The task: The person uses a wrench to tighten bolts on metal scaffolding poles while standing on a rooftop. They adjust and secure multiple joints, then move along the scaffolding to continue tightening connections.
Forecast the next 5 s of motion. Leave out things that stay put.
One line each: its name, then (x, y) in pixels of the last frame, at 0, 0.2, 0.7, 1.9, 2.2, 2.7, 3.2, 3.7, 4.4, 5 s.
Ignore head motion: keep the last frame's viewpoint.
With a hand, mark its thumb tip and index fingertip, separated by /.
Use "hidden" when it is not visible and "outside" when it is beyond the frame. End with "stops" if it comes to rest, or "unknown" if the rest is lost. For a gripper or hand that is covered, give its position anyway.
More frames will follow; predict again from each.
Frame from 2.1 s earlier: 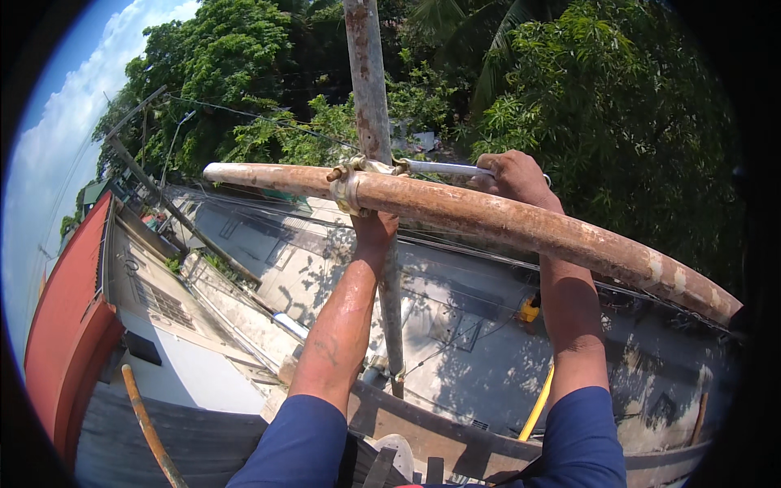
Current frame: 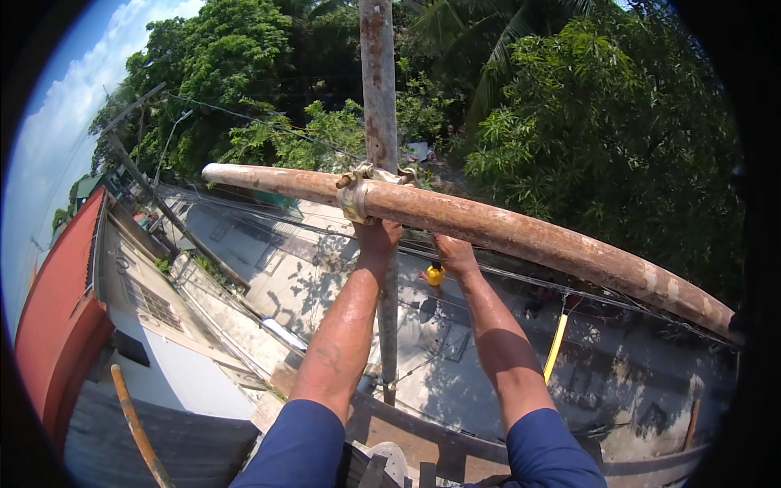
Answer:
left hand: (400, 212)/(388, 194) (402, 211)/(392, 192) (400, 212)/(391, 191) (401, 212)/(401, 194) (402, 210)/(401, 193) (400, 213)/(395, 192) (401, 210)/(393, 196) (402, 211)/(404, 194) (399, 216)/(395, 195) (397, 221)/(392, 200)
right hand: (434, 239)/(429, 226) (431, 234)/(427, 220) (457, 214)/(463, 210) (410, 232)/(411, 231) (413, 235)/(410, 234) (411, 235)/(407, 237) (410, 231)/(408, 231) (413, 233)/(411, 243) (413, 235)/(411, 225) (414, 239)/(410, 234)

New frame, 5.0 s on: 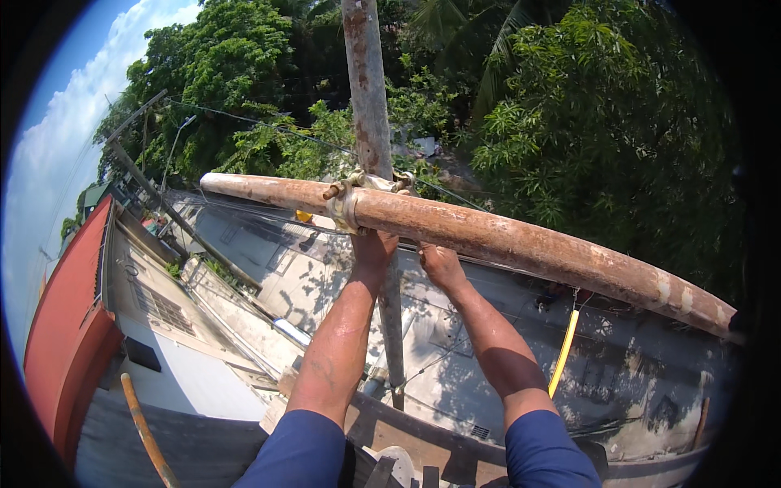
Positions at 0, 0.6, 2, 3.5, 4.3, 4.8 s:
left hand: (398, 225)/(391, 203) (397, 208)/(393, 194) (405, 220)/(398, 197) (404, 222)/(396, 198) (401, 218)/(397, 197) (397, 207)/(394, 193)
right hand: (416, 243)/(412, 237) (469, 229)/(469, 220) (408, 234)/(399, 244) (404, 217)/(402, 228) (416, 234)/(409, 253) (444, 231)/(455, 249)

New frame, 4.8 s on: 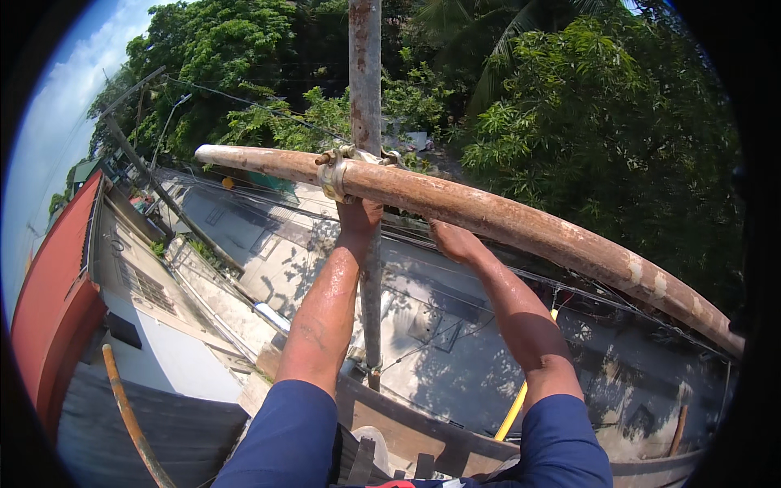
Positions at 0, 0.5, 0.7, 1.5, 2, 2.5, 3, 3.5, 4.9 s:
silver metal wrench: hidden hidden hidden (414, 221) (396, 221) (394, 222) (392, 222) (399, 226) hidden
left hand: (383, 185)/(381, 173) (387, 186)/(381, 171) (380, 186)/(377, 171) (388, 200)/(385, 178) (388, 198)/(387, 176) (386, 200)/(379, 178) (387, 199)/(384, 178) (386, 196)/(378, 180) (393, 184)/(374, 163)
right hand: (427, 211)/(436, 231) (460, 207)/(472, 212) (461, 210)/(470, 208) (406, 225)/(411, 245) (389, 224)/(387, 228) (388, 229)/(385, 234) (394, 219)/(389, 235) (391, 219)/(394, 234) (473, 207)/(484, 205)

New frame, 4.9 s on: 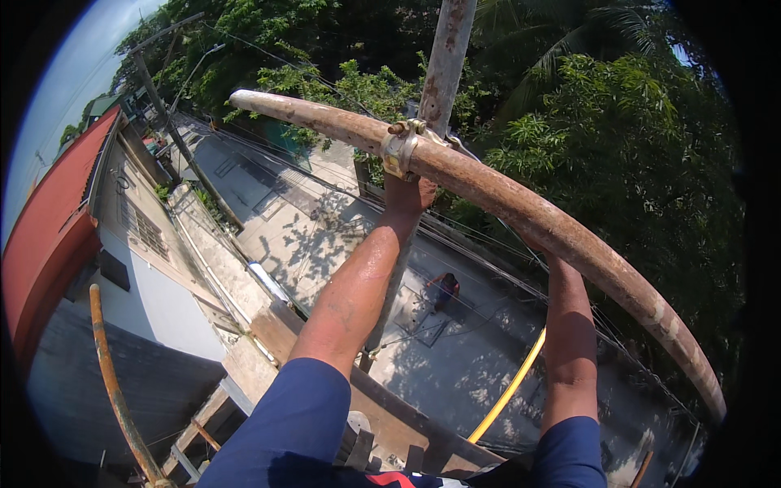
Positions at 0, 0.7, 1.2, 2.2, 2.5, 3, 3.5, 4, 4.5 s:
silver metal wrench: hidden (457, 217) (431, 212) (435, 214) (437, 214) (453, 217) (469, 220) (485, 224) (434, 212)
left hand: (439, 171)/(425, 145) (432, 180)/(434, 159) (434, 190)/(432, 161) (429, 187)/(426, 164) (429, 183)/(429, 161) (432, 164)/(432, 152) (434, 170)/(425, 152) (425, 171)/(418, 150) (425, 182)/(427, 162)
right hand: (511, 212)/(520, 213) (448, 218)/(450, 235) (417, 218)/(414, 225) (424, 217)/(427, 216) (434, 212)/(423, 222) (488, 228)/(496, 248) (511, 210)/(517, 220) (474, 218)/(478, 221) (432, 210)/(428, 223)

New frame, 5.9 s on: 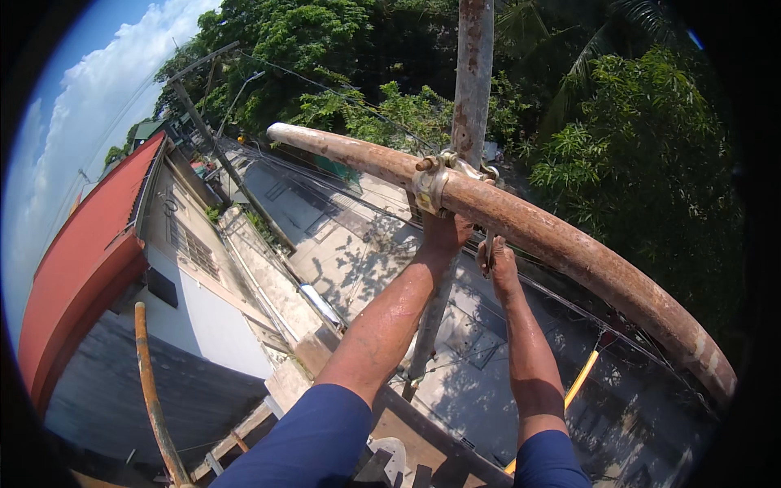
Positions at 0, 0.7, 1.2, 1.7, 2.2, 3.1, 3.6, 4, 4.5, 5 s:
silver metal wrench: (489, 243) (520, 225) (544, 210) (540, 208) (506, 229) (476, 235) (481, 240) (472, 238) (499, 245) (506, 240)
left hand: (476, 211)/(471, 187) (473, 189)/(458, 168) (471, 186)/(462, 164) (476, 188)/(474, 166) (481, 180)/(474, 160) (470, 205)/(468, 190) (468, 209)/(474, 187) (468, 213)/(469, 189) (469, 208)/(475, 186) (476, 200)/(468, 179)
right hand: (502, 237)/(480, 255) (545, 236)/(553, 234) (540, 226)/(546, 230) (538, 223)/(544, 236) (493, 234)/(496, 252) (467, 239)/(464, 256) (472, 245)/(470, 256) (465, 247)/(462, 251) (492, 251)/(497, 263) (498, 255)/(503, 267)

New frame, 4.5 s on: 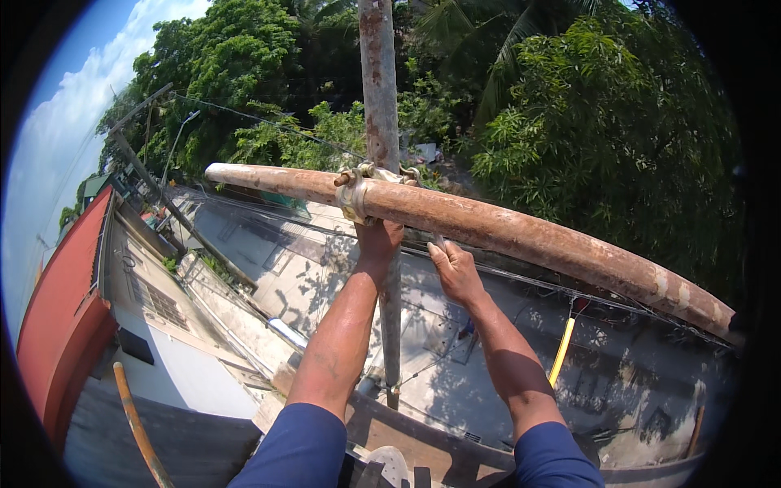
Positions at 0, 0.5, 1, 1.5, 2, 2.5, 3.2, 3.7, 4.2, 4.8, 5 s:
silver metal wrench: (438, 240) (445, 234) (476, 225) (481, 221) (489, 221) (469, 232) (412, 240) (424, 245) (436, 244) (448, 237) (448, 236)
left hand: (403, 212)/(404, 189) (408, 202)/(397, 184) (409, 193)/(396, 177) (417, 193)/(399, 181) (417, 189)/(406, 185) (400, 199)/(392, 182) (403, 222)/(399, 197) (403, 219)/(400, 195) (401, 212)/(401, 191) (405, 208)/(403, 191) (407, 207)/(403, 189)
right hand: (432, 247)/(440, 257) (439, 249)/(447, 259) (485, 260)/(484, 248) (485, 254)/(499, 248) (494, 258)/(505, 249) (464, 238)/(469, 243) (402, 249)/(401, 251) (408, 254)/(418, 261) (427, 256)/(435, 254) (437, 264)/(452, 255) (441, 260)/(451, 251)

